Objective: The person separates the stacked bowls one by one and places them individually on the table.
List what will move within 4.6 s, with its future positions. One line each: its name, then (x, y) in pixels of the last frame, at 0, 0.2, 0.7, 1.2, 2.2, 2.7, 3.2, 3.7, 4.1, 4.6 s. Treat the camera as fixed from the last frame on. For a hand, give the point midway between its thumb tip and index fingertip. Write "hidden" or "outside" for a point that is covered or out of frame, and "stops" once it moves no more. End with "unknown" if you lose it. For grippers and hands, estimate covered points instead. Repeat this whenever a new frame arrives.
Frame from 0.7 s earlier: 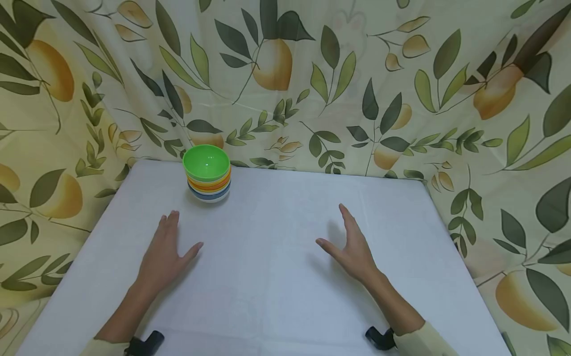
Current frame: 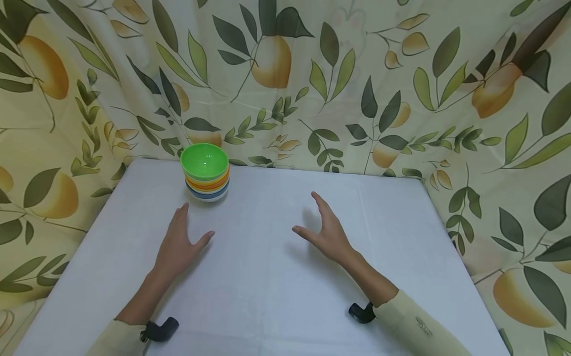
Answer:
left hand: (209, 218) (209, 213) (210, 204) (209, 196) (214, 189) stops
right hand: (313, 209) (304, 204) (282, 190) (259, 177) (227, 160) (217, 161) (213, 164) (212, 163) (213, 162) (217, 156)

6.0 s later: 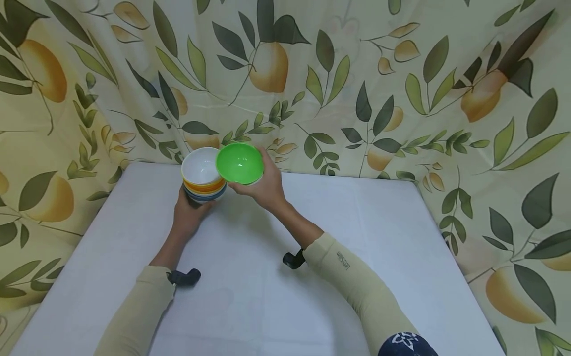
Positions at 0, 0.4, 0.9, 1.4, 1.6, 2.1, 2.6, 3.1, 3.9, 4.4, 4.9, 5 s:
green bowl: (240, 164) (250, 176) (250, 190) stops
white bowl: (202, 166) (202, 166) (202, 166) (202, 166) (202, 166) (202, 166) (203, 164) (202, 156) (247, 159) (269, 170) (284, 180) (286, 185)
right hand: (249, 165) (260, 176) (262, 190) (261, 182) (248, 168) (220, 164) (219, 162) (216, 157) (263, 162) (281, 172) (295, 183) (297, 187)

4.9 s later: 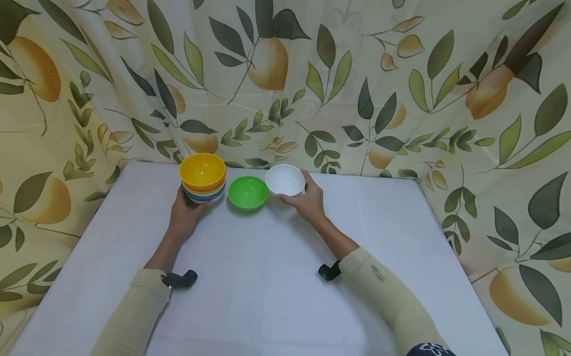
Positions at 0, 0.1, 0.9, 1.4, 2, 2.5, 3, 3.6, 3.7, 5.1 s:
white bowl: (285, 181) (286, 185) (289, 193) stops
yellow bowl: (203, 170) (203, 170) (203, 170) (203, 170) (203, 171) (202, 171) (203, 168) (232, 158) (242, 159) (319, 181)
right hand: (296, 183) (298, 186) (303, 193) (270, 175) (222, 169) (212, 174) (214, 168) (246, 156) (255, 157) (330, 179)

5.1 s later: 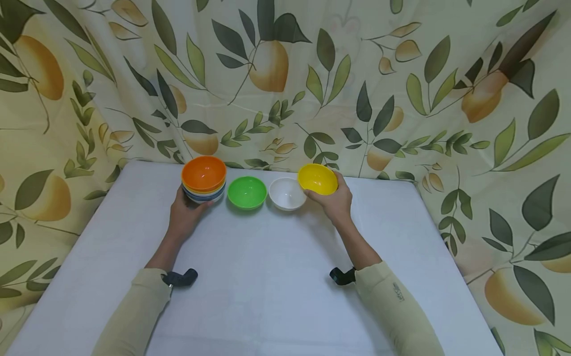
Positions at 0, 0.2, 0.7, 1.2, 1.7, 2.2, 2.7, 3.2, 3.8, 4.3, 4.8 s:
yellow bowl: (318, 181) (323, 184) (327, 193) stops
orange bowl: (203, 174) (203, 174) (203, 174) (203, 174) (203, 174) (203, 174) (203, 174) (197, 172) (199, 174) (203, 208) (216, 229)
right hand: (329, 179) (335, 184) (340, 193) (343, 192) (312, 170) (268, 163) (231, 169) (216, 174) (217, 175) (216, 207) (228, 228)

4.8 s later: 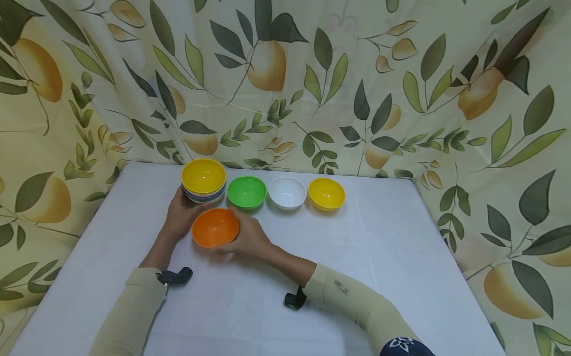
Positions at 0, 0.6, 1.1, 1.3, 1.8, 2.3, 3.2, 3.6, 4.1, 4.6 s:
yellow bowl: (203, 177) (203, 177) (203, 177) (203, 177) (203, 177) (197, 174) (198, 172) (212, 176) (245, 207) (267, 225)
right hand: (228, 228) (233, 221) (234, 215) (231, 199) (222, 176) (214, 179) (216, 175) (230, 177) (259, 208) (279, 226)

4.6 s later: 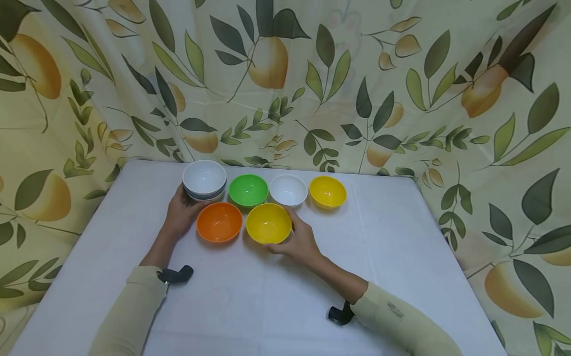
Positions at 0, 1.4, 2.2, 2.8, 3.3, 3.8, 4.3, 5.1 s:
white bowl: (204, 178) (204, 178) (204, 178) (203, 178) (205, 174) (218, 175) (260, 191) (314, 216)
right hand: (280, 224) (275, 203) (233, 176) (217, 181) (220, 177) (233, 178) (272, 193) (326, 221)

